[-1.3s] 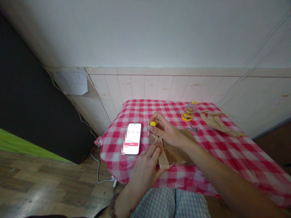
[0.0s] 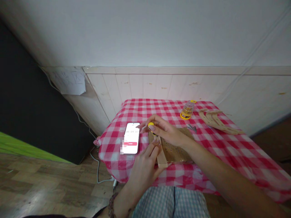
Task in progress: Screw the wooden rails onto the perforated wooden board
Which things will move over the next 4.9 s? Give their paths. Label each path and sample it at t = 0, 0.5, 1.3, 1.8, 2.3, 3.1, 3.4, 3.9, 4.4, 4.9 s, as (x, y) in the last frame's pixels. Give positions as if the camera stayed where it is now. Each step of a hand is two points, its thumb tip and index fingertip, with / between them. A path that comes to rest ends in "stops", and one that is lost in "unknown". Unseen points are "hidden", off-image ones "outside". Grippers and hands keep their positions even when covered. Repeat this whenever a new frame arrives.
right hand: (150, 126)/(148, 126) (153, 122)/(145, 129) (154, 125)/(147, 128) (156, 122)/(143, 128) (152, 129)/(151, 126) (150, 129)/(152, 127) (157, 120)/(146, 125) (150, 125)/(149, 126) (160, 114)/(147, 123) (154, 126)/(155, 125)

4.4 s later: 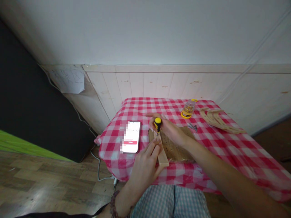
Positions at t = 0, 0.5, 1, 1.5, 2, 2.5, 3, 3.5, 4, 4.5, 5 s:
right hand: (160, 113)/(148, 122) (155, 125)/(155, 125) (159, 120)/(150, 129) (154, 124)/(154, 124) (162, 120)/(153, 124) (156, 123)/(150, 127) (159, 118)/(159, 120) (157, 121)/(150, 126) (156, 121)/(157, 121) (161, 117)/(149, 121) (156, 119)/(155, 120)

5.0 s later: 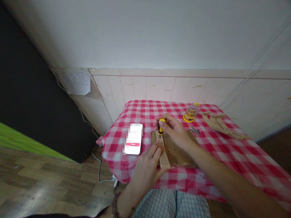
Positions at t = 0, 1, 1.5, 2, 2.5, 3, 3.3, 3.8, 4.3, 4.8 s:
right hand: (159, 122)/(158, 123) (158, 124)/(157, 126) (161, 118)/(151, 118) (159, 124)/(155, 125) (162, 120)/(156, 120) (160, 126)/(158, 126) (162, 122)/(157, 123) (159, 128)/(155, 129) (166, 119)/(156, 121) (158, 129)/(157, 127)

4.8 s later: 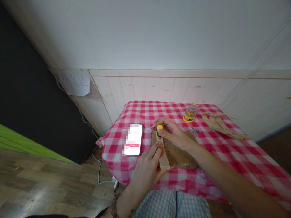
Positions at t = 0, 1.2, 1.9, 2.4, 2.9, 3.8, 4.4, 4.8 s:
yellow and black screwdriver: (160, 131) (162, 127) (159, 130) (177, 119) (227, 129) (196, 125) (199, 122) (186, 132)
left hand: (168, 165)/(165, 147) (169, 164)/(166, 147) (168, 165)/(166, 146) (169, 165)/(166, 147) (159, 160)/(167, 151) (157, 166)/(155, 149) (157, 168)/(156, 151) (170, 175)/(155, 145)
right hand: (158, 130)/(157, 128) (157, 123)/(160, 123) (158, 126)/(157, 128) (183, 111)/(179, 114) (231, 117)/(221, 119) (192, 125)/(193, 124) (194, 120)/(193, 120) (174, 131)/(174, 133)

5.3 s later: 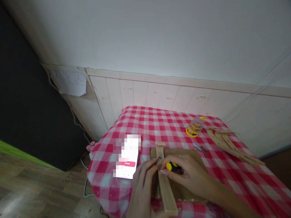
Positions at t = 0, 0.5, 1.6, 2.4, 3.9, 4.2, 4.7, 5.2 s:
yellow and black screwdriver: (175, 168) (174, 169) (172, 169) hidden hidden (187, 156) (171, 166) (174, 165)
left hand: (175, 202)/(160, 165) outside/(161, 166) (165, 210)/(163, 166) outside/(163, 167) stops
right hand: (162, 168)/(161, 167) (162, 168)/(160, 167) (160, 167)/(160, 169) (160, 167)/(164, 168) (162, 166)/(163, 163) (188, 152)/(172, 140) (180, 166)/(167, 152) (184, 164)/(171, 149)

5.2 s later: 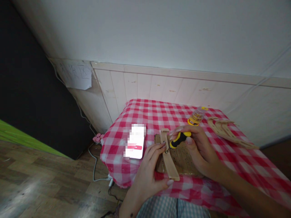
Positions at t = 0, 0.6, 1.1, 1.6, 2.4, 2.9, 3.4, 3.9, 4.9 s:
yellow and black screwdriver: (178, 140) (178, 141) (175, 143) (173, 139) (172, 136) (175, 139) (170, 143) (172, 140) (168, 138)
right hand: (187, 139)/(176, 129) (187, 140)/(177, 131) (179, 143)/(174, 137) (179, 128)/(164, 134) (176, 125)/(159, 131) (174, 133)/(169, 133) (174, 137)/(161, 138) (179, 134)/(159, 137) (171, 132)/(158, 131)

